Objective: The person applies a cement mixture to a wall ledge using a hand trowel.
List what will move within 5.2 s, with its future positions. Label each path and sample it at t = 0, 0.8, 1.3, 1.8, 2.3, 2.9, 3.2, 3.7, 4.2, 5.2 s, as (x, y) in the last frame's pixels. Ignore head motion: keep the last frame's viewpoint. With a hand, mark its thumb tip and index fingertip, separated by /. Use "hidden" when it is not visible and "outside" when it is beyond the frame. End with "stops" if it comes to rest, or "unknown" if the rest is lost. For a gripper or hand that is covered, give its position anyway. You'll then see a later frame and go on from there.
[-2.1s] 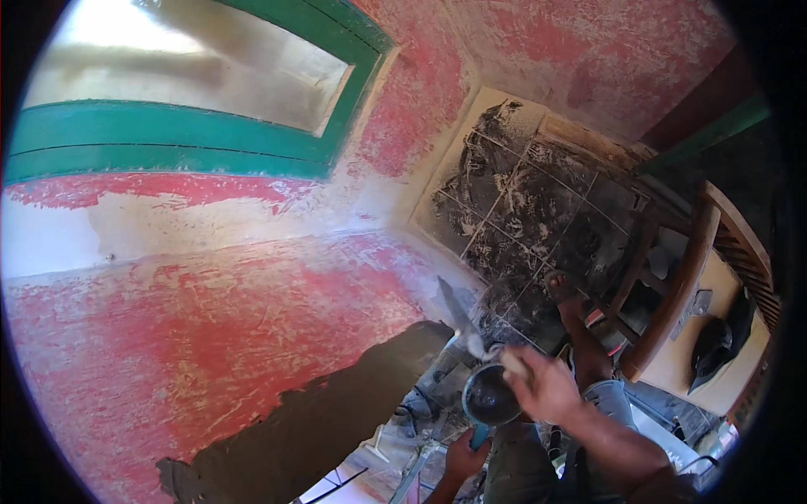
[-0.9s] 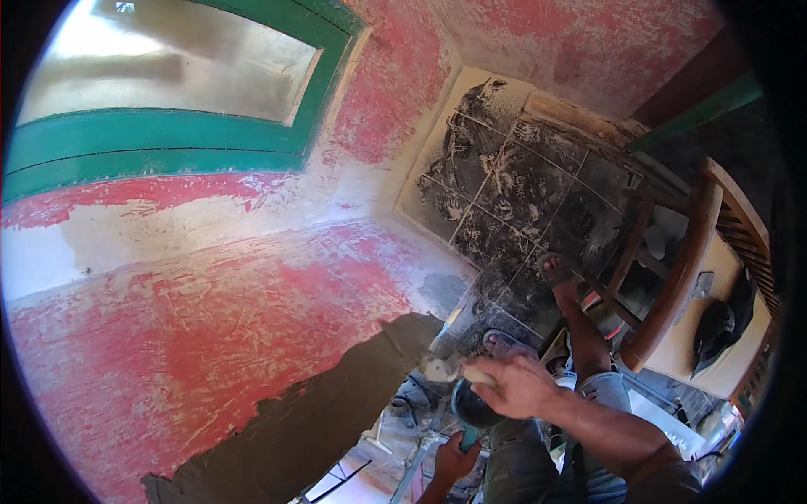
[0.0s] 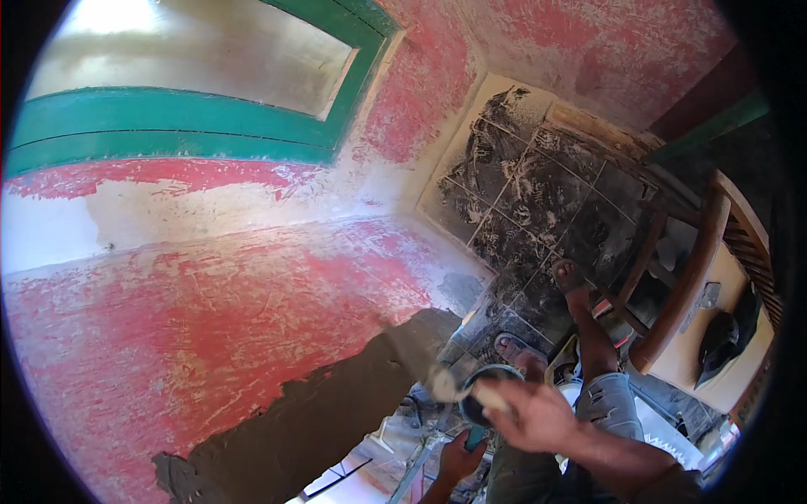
metal trowel with wooden handle: (435, 375) (384, 429) (350, 468) (432, 413) (351, 493) (439, 375) (416, 371) (435, 392) (383, 400) (386, 406)
teal plastic dipper of cement mix: (488, 394) (465, 417) (439, 438) (434, 436) (413, 451) (391, 451) (373, 456) (369, 444) (368, 437) (385, 451)
left hand: (487, 441)/(478, 436) (470, 463)/(462, 454) (449, 484)/(441, 476) (444, 483)/(439, 482) (430, 493)/(424, 494) (399, 494)/(397, 488) (383, 495)/(381, 492) (377, 484)/(375, 483) (371, 473)/(371, 474) (398, 484)/(392, 487)
right hand: (490, 413)/(483, 382) (464, 481)/(458, 446) outside/(414, 471) (479, 454)/(482, 421) outside/(433, 499) (436, 412)/(455, 402) (409, 411)/(430, 399) (423, 433)/(444, 423) (371, 449)/(394, 435) (379, 456)/(404, 443)

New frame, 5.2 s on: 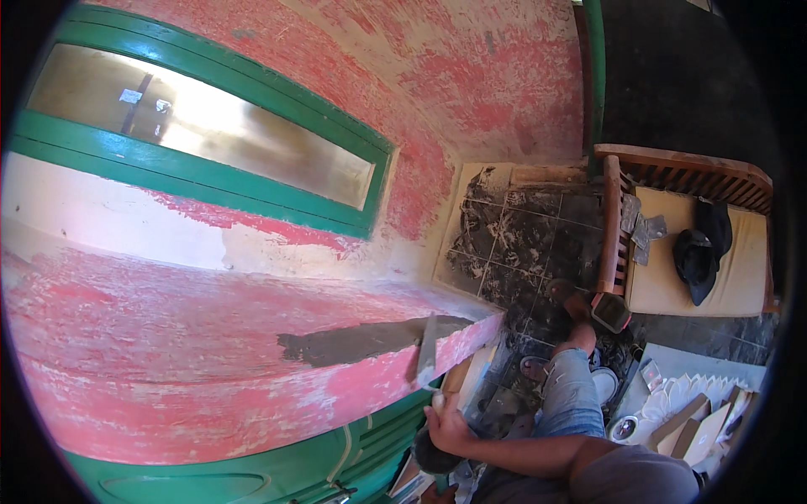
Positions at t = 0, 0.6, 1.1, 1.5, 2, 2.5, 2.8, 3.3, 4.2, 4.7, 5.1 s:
metal trowel with wooden handle: (426, 364) (365, 398) (429, 386) (476, 417) (467, 395) (474, 385) (486, 360) (446, 329) (425, 381) (400, 375) (434, 360)
teal plastic dipper of cement mix: (436, 452) (441, 440) (445, 432) (451, 400) (433, 392) (436, 384) (449, 370) (445, 418) (412, 455) (413, 445) (416, 453)
left hand: (453, 483)/(448, 489) (451, 482)/(448, 483) (452, 471)/(450, 465) (465, 446)/(462, 444) (455, 442)/(453, 443) (466, 433)/(465, 435) (480, 418)/(477, 421) (478, 456)/(477, 460) (430, 495)/(425, 485) (434, 488)/(421, 485) (427, 488)/(420, 488)
right hand: (428, 410)/(446, 399) (379, 462)/(396, 439) (457, 443)/(467, 413) (531, 434)/(525, 408) (524, 397)/(518, 373) (527, 368)/(510, 348) (537, 343)/(520, 329) (509, 344)/(504, 317) (439, 425)/(452, 408) (413, 421)/(426, 404) (453, 400)/(459, 394)

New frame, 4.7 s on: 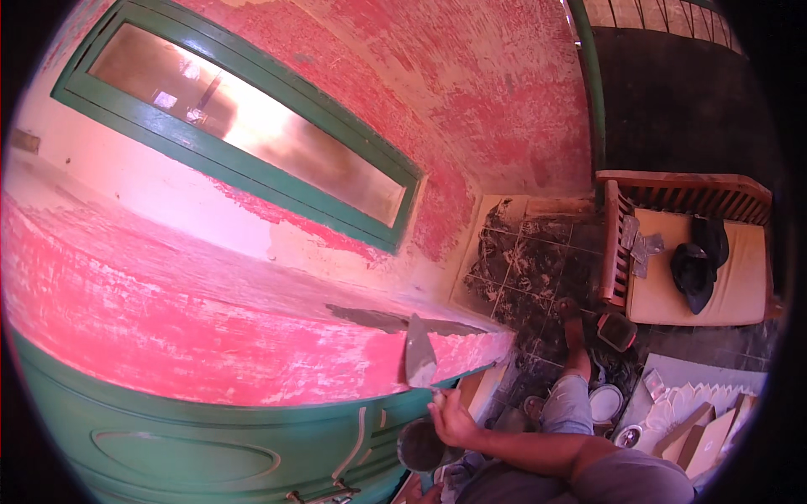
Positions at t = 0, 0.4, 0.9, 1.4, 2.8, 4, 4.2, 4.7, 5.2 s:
metal trowel with wooden handle: (421, 363) (452, 351) (454, 362) (448, 363) (422, 350) (449, 335) (427, 345) (471, 329) (410, 351)
teal plastic dipper of cement mix: (422, 446) (425, 453) (428, 452) (429, 457) (450, 436) (462, 411) (462, 409) (465, 410) (467, 403)
left hand: (440, 489)/(426, 487) (434, 487)/(425, 488) (434, 489)/(433, 495) (438, 497)/(434, 494) (454, 478)/(449, 471) (467, 454)/(463, 458) (467, 452)/(462, 457) (467, 449)/(459, 454) (481, 444)/(475, 453)
right hand: (429, 406)/(442, 391) (468, 387)/(473, 384) (470, 402)/(474, 396) (478, 393)/(479, 382) (473, 363)/(469, 361) (485, 342)/(481, 339) (475, 356)/(468, 349) (502, 343)/(499, 338) (473, 366)/(459, 359)

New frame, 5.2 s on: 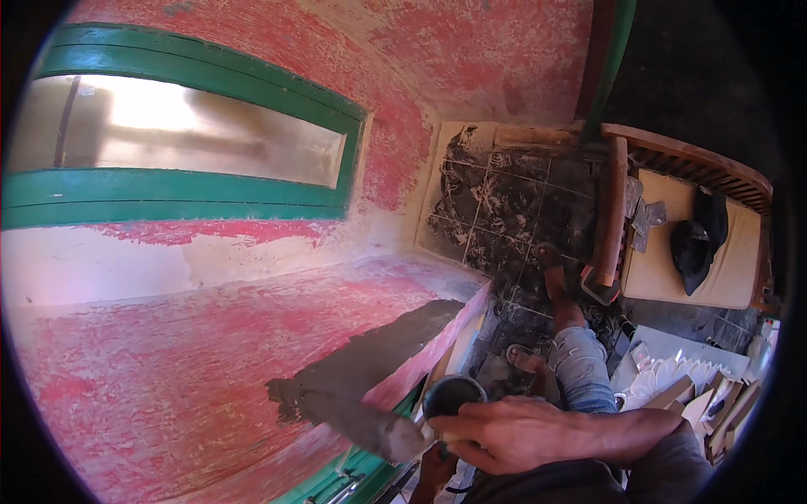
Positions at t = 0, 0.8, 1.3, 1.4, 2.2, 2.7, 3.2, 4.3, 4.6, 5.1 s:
metal trowel with wooden handle: (385, 432) (362, 418) (436, 339) (424, 357) (434, 332) (441, 387) (447, 357) (400, 411) (454, 345) (395, 402)
teal plastic dipper of cement mix: (453, 401) (458, 383) (462, 390) (459, 398) (437, 435) (414, 438) (420, 429) (450, 398) stops
left hand: (472, 446)/(467, 452) (468, 439)/(463, 441) (469, 438)/(463, 438) (467, 439)/(460, 440) (447, 477)/(437, 466) (431, 483)/(424, 477) (430, 480)/(426, 468) (459, 449)/(452, 453) (463, 444)/(457, 448) (465, 445)/(459, 445)
right hand: (462, 449)/(444, 430) (435, 431)/(422, 410) (475, 356)/(471, 345) (467, 372)/(463, 358) (457, 371)/(461, 352) (469, 417)/(472, 400) (483, 371)/(478, 370) (468, 422)/(453, 406) (484, 359)/(479, 349) (465, 421)/(448, 403)

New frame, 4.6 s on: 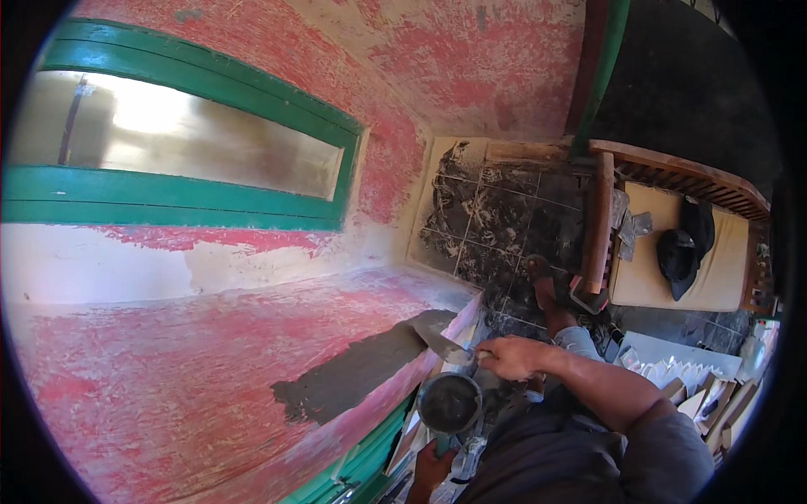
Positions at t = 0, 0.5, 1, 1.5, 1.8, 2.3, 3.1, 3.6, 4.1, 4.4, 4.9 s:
metal trowel with wooden handle: (449, 350) (396, 403) (396, 396) (431, 342) (370, 406) (452, 333) (453, 375) (434, 367) (450, 350) (426, 345) (440, 372)
teal plastic dipper of cement mix: (450, 404) (450, 404) (446, 404) (450, 404) (446, 416) (444, 416) (412, 438) (426, 430) (427, 428) (411, 442) (397, 441)
left hand: (458, 448)/(452, 452) (460, 449)/(454, 449) (461, 449)/(455, 443) (462, 448)/(457, 444) (462, 450)/(456, 447) (452, 460)/(445, 452) (418, 476)/(402, 467) (430, 470)/(422, 461) (433, 467)/(417, 452) (428, 485)/(422, 473) (408, 482)/(400, 476)
right hand: (478, 363)/(473, 354) (463, 418)/(446, 403) (446, 411)/(433, 392) (463, 352)/(462, 349) (424, 419)/(401, 401) (477, 357)/(477, 345) (469, 404)/(471, 388) (461, 391)/(458, 378) (461, 387)/(461, 370) (434, 380)/(439, 364) (442, 410)/(447, 392)

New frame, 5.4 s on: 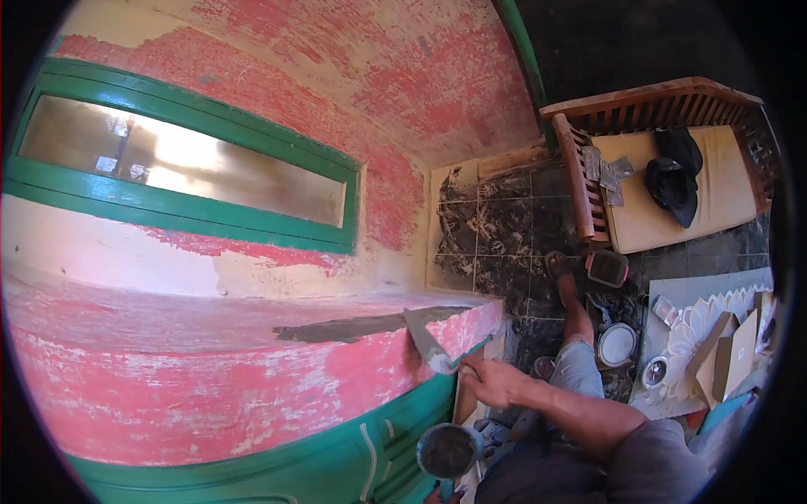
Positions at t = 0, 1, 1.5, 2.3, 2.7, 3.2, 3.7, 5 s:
metal trowel with wooden handle: (431, 352) (432, 327) (412, 352) (392, 316) (430, 326) (367, 320) (315, 370) (462, 304)
teal plastic dipper of cement mix: (446, 452) (468, 424) (478, 412) (482, 408) (477, 424) stops
left hand: (450, 492)/(447, 488) (481, 464)/(475, 464) (497, 449)/(489, 452) (507, 441)/(502, 447) (507, 454)/(500, 460) (514, 454)/(503, 462) (516, 451)/(506, 459) (503, 463)/(493, 470)
right hand: (463, 376)/(463, 365) (474, 336)/(466, 332) (468, 349)/(457, 343) (446, 331)/(443, 317) (464, 332)/(459, 320) (429, 323)/(416, 316) (404, 367)/(384, 351) (488, 311)/(491, 305)

